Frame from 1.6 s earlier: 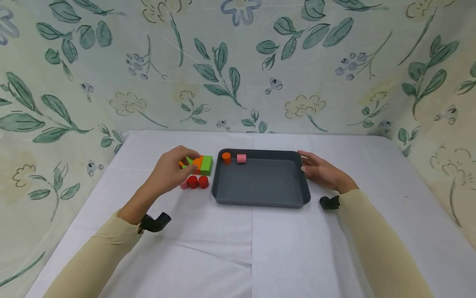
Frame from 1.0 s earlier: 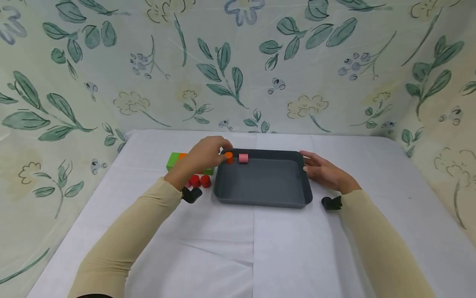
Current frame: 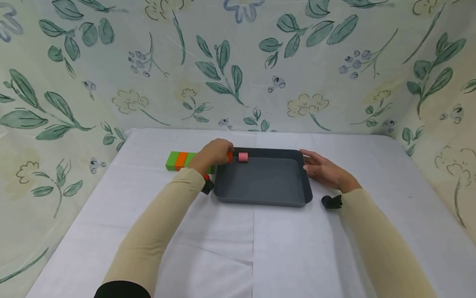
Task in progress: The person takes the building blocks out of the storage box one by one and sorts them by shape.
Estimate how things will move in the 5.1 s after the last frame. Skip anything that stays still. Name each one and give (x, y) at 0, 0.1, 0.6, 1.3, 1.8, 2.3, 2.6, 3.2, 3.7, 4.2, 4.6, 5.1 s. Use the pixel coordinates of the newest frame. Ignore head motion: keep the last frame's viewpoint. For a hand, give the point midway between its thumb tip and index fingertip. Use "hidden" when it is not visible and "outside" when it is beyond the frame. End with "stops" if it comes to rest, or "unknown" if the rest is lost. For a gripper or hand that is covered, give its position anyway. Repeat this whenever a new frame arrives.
orange cylinder block: (230, 156) (230, 156) (231, 155) (233, 154) (232, 141) (220, 135) (215, 139) (197, 143) (175, 159) (168, 173) (168, 176) (171, 177)
left hand: (233, 156) (234, 156) (233, 160) (235, 156) (238, 139) (227, 134) (222, 137) (204, 143) (181, 158) (174, 172) (174, 175) (175, 176)

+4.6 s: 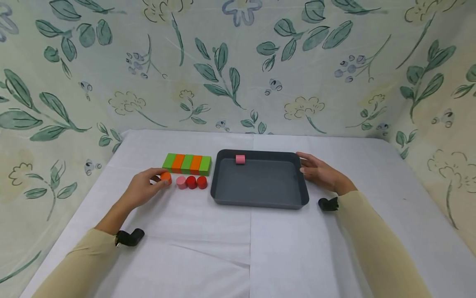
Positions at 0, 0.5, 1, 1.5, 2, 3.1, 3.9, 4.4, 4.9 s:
left hand: (171, 177) (172, 178) (174, 180) (177, 180) (171, 176) (238, 142) (245, 152) (248, 159) (249, 163)

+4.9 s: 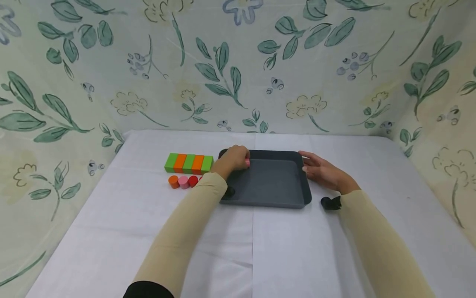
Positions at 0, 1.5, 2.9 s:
pink cylinder block: (247, 162) (224, 159) (159, 178)
left hand: (251, 162) (229, 161) (164, 178)

